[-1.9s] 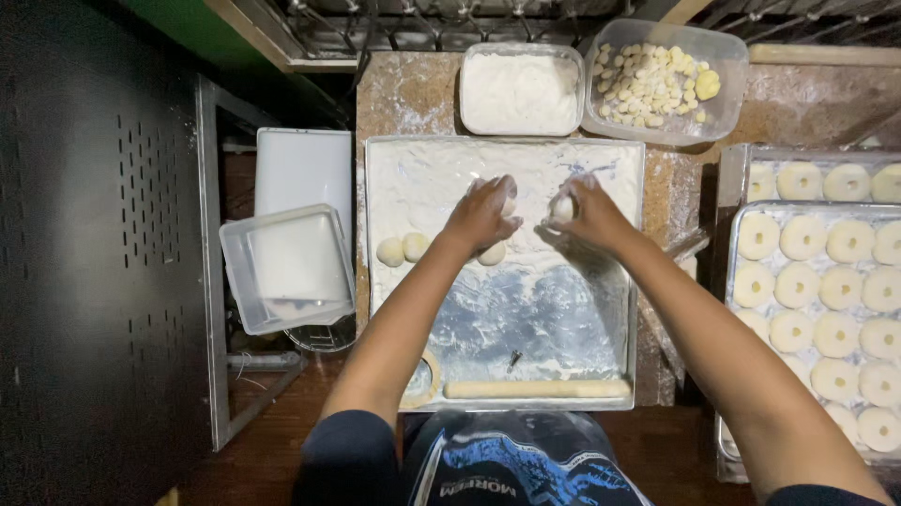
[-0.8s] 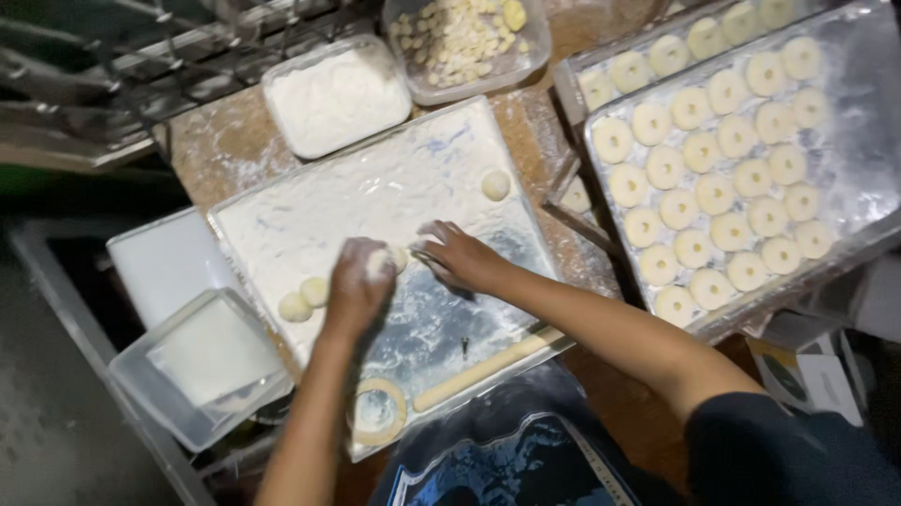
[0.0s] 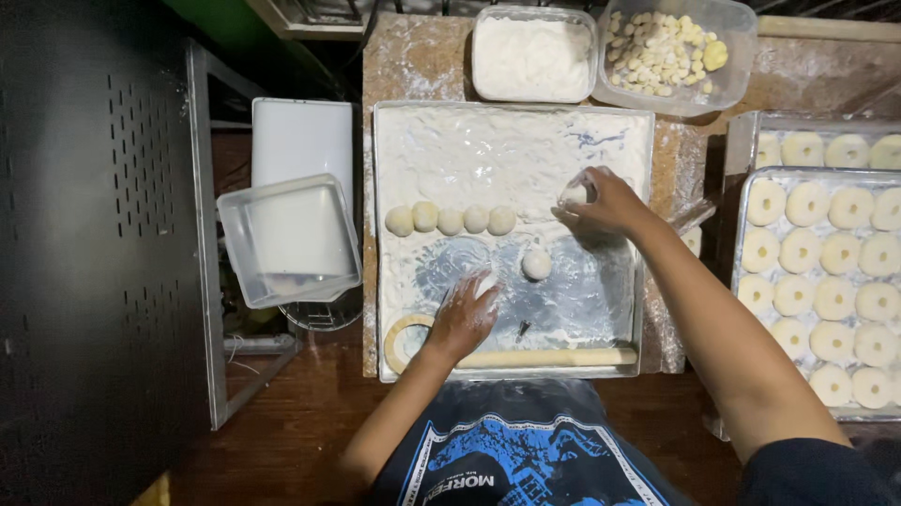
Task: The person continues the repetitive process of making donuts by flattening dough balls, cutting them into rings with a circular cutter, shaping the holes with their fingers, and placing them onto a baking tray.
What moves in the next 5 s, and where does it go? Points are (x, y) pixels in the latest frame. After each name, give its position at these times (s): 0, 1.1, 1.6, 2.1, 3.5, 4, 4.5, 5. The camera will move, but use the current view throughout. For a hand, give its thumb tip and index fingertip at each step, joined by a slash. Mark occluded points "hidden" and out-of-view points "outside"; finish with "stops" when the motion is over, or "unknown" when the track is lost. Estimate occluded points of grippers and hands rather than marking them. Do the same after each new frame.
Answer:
dough piece: (536, 263) (536, 263) (515, 286) (524, 286) stops
dough piece: (574, 197) (578, 277) (590, 299) (576, 297) (584, 288) (570, 291) stops
left hand: (495, 315)/(502, 296) (472, 307)/(475, 269) (469, 315)/(491, 281) (523, 310)/(541, 289) (481, 316)/(487, 285) (504, 327)/(512, 290) (540, 312)/(549, 290) (488, 316)/(499, 287)
right hand: (565, 219)/(576, 194) (559, 303)/(570, 275) (531, 310)/(512, 281) (577, 325)/(576, 294) (575, 317)/(568, 281) (554, 323)/(545, 286) (575, 315)/(568, 287) (594, 389)/(594, 362)

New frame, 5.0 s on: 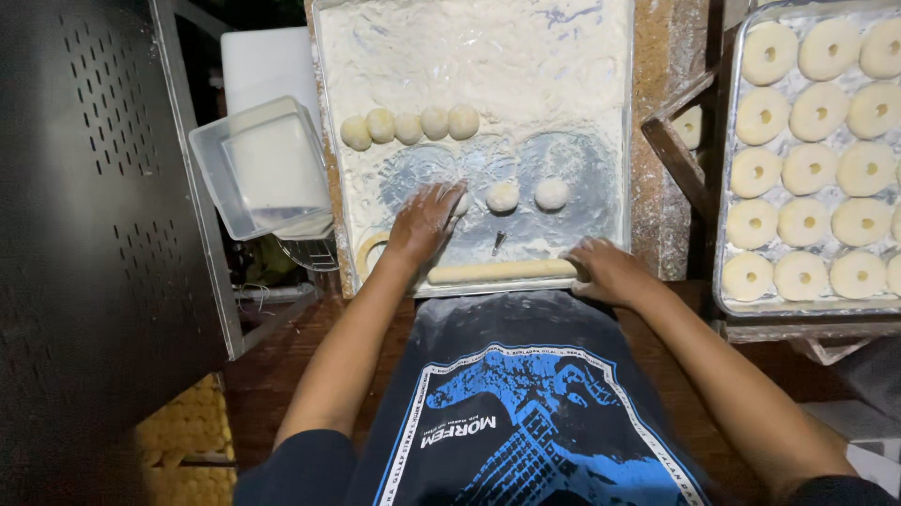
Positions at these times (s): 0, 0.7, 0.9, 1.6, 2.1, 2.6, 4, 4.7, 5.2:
wooden rolling pin: (512, 270) (506, 222) (510, 204) (511, 196) (512, 205) (514, 195) (511, 204) (516, 269) (516, 269)
left hand: (453, 228)/(463, 197) (456, 222)/(439, 234) (455, 194)/(441, 201) (487, 192)/(457, 140) (488, 212)/(460, 153) (492, 197)/(445, 136) (505, 223)/(463, 158) (457, 233)/(458, 205) (440, 218)/(429, 213)
right hand: (574, 299)/(575, 273) (565, 223)/(578, 215) (568, 188)/(581, 195) (547, 182)/(564, 139) (543, 208)/(566, 158) (544, 181)/(591, 133) (542, 214)/(578, 160) (508, 217)/(504, 189) (541, 208)/(542, 176)

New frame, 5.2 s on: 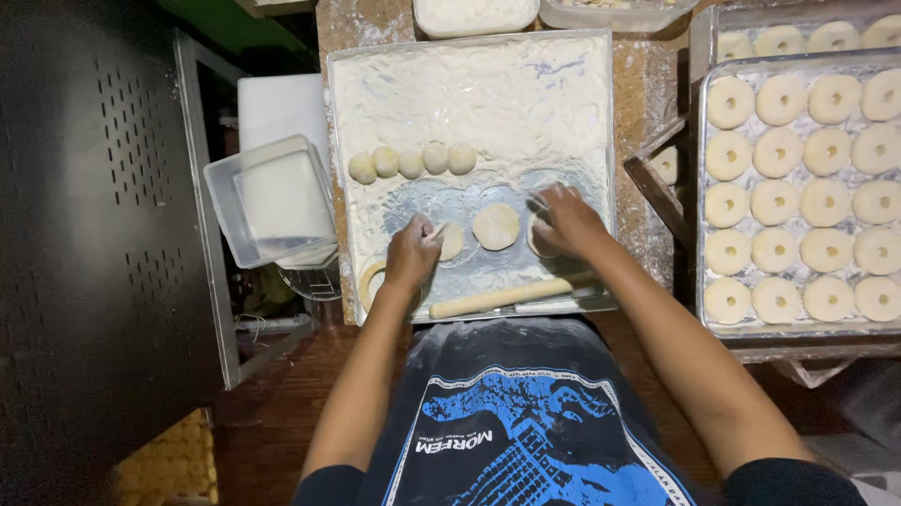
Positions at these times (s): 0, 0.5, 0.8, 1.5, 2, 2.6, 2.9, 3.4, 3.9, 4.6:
wooden rolling pin: (512, 294) (512, 294) (512, 294) (512, 233) (510, 206) (507, 229) (509, 251) (501, 298) stops
round ring cutter: (389, 288) (389, 288) (389, 288) (389, 288) (389, 288) (389, 288) (389, 288) (391, 285) (437, 232) (437, 225)
dough piece: (545, 235) (554, 224) stops
left hand: (441, 246)/(430, 242) (439, 237)/(435, 224) (430, 241)/(414, 220) (445, 257)/(451, 236) (481, 237)/(438, 189) (484, 291)/(450, 234) (479, 326)/(447, 275) (419, 321)/(402, 266) (457, 271)/(426, 217) (462, 261)/(421, 211)
right hand: (535, 237)/(536, 208) (563, 240)/(566, 210) (569, 250)/(585, 219) (573, 252)/(577, 230) (551, 217)/(588, 174) (541, 267)/(583, 222) (561, 309)/(586, 263) (559, 304)/(572, 303) (560, 301)/(574, 304) (565, 298)/(578, 303)

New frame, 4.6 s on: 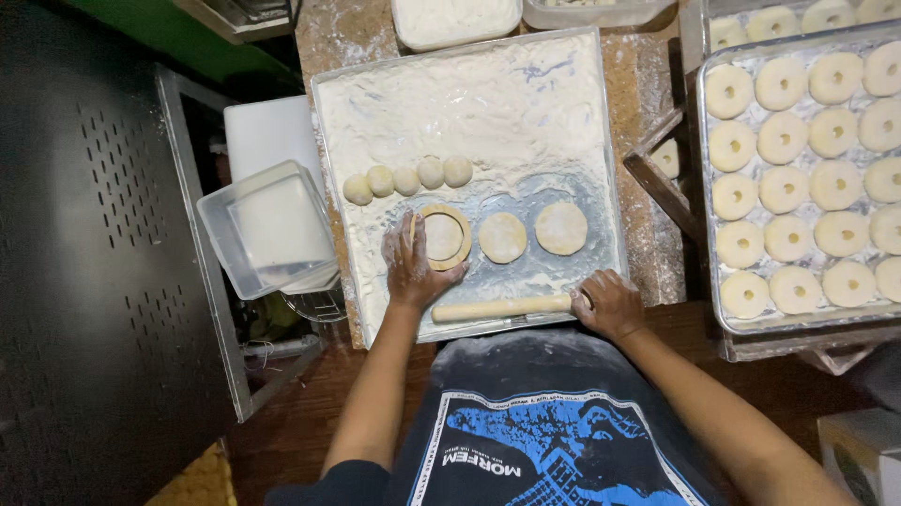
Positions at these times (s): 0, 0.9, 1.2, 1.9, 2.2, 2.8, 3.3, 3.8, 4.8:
round ring cutter: (439, 236) (437, 255) (441, 276) (415, 243) (433, 263) (428, 231) (438, 238) (425, 227) (465, 243)
dough piece: (441, 236) (440, 255) (445, 276) (411, 236) (436, 262) (432, 221) (438, 241) (423, 218) (434, 215)
left hand: (468, 271)/(422, 224) (465, 289)/(435, 240) (462, 276)/(426, 229) (449, 260)/(393, 232) (458, 283)/(419, 247) (462, 248)/(403, 219) (472, 269)/(424, 218) (463, 247)/(398, 217) (489, 271)/(446, 224)
right hand: (575, 299)/(590, 304) (575, 300)/(589, 300) (582, 305)/(588, 298) (586, 312)/(587, 305) (581, 323)/(582, 319) (592, 311)/(595, 305) (585, 303)/(592, 306) stops

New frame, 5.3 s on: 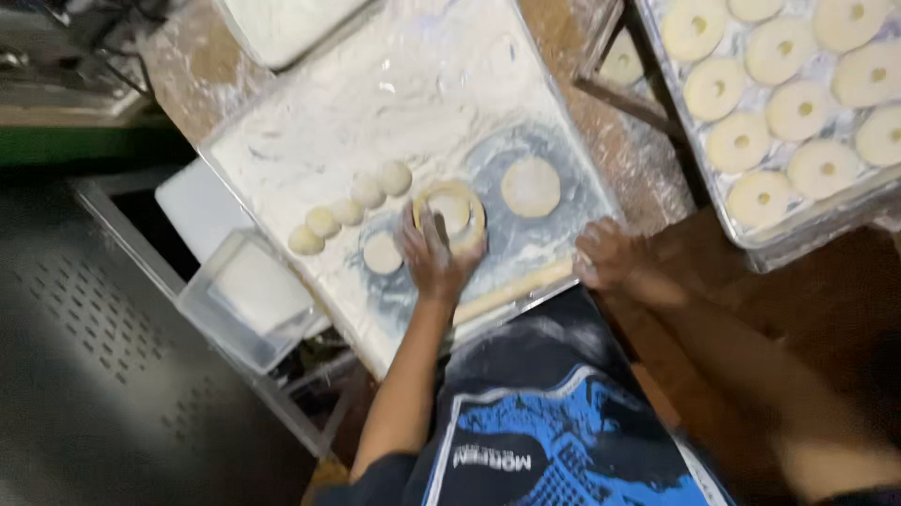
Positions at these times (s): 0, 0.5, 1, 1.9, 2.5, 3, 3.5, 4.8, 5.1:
round ring cutter: (449, 215) (479, 235) (465, 210) (474, 233) (474, 239) (455, 224) (457, 203) (537, 147) (536, 168)
dough piece: (449, 214) (484, 234) (462, 193) (465, 218) (477, 237) (442, 208) (450, 179) (506, 172) (506, 172)
dough piece: (531, 187) (531, 187) (531, 187) (531, 187) (531, 187) (531, 187) (531, 187) (536, 154) (529, 166)
left hand: (491, 242)/(427, 211) (505, 271)/(473, 229) (506, 245)/(444, 213) (509, 272)/(476, 222) (509, 276)/(471, 231) (496, 252)/(441, 225) (502, 227)/(435, 203) (566, 218)/(548, 161) (561, 219)/(536, 162)
right hand: (573, 265)/(585, 261) (564, 282)/(562, 256) (577, 278)/(580, 256) (595, 301)/(610, 265) (572, 289)/(572, 272) (583, 304)/(579, 283) (597, 287)/(586, 260) (631, 246)/(619, 255) (576, 266)/(571, 243)

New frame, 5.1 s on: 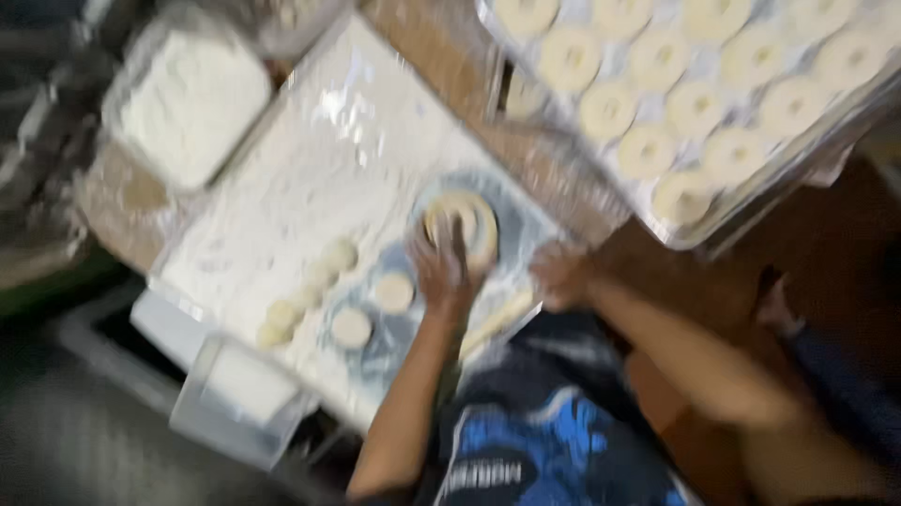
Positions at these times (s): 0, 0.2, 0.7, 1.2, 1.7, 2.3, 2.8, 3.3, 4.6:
round ring cutter: (459, 231) (474, 274) (460, 189) (462, 260) (449, 178) (406, 298) (374, 402) stops
small metal hole cutter: hidden hidden hidden hidden hidden (516, 326) (493, 340) (383, 435) (334, 348)
dough piece: (456, 225) (485, 284) (467, 189) (453, 260) (453, 175) (439, 229) stops
left hand: (500, 264)/(458, 224) (498, 277)/(457, 233) (498, 267)/(456, 221) (488, 268)/(437, 220) (496, 266)/(455, 217) (453, 316)/(373, 310) (413, 417)/(356, 413) (405, 384)/(414, 366) (340, 343)/(351, 336)
right hand: (534, 295)/(522, 275) (533, 315)/(525, 294) (521, 307)/(516, 281) (523, 303)/(532, 291) (524, 284)/(521, 268) (506, 311)/(519, 301) (495, 329)/(503, 322) (407, 390)/(409, 392) (494, 316)/(486, 295)

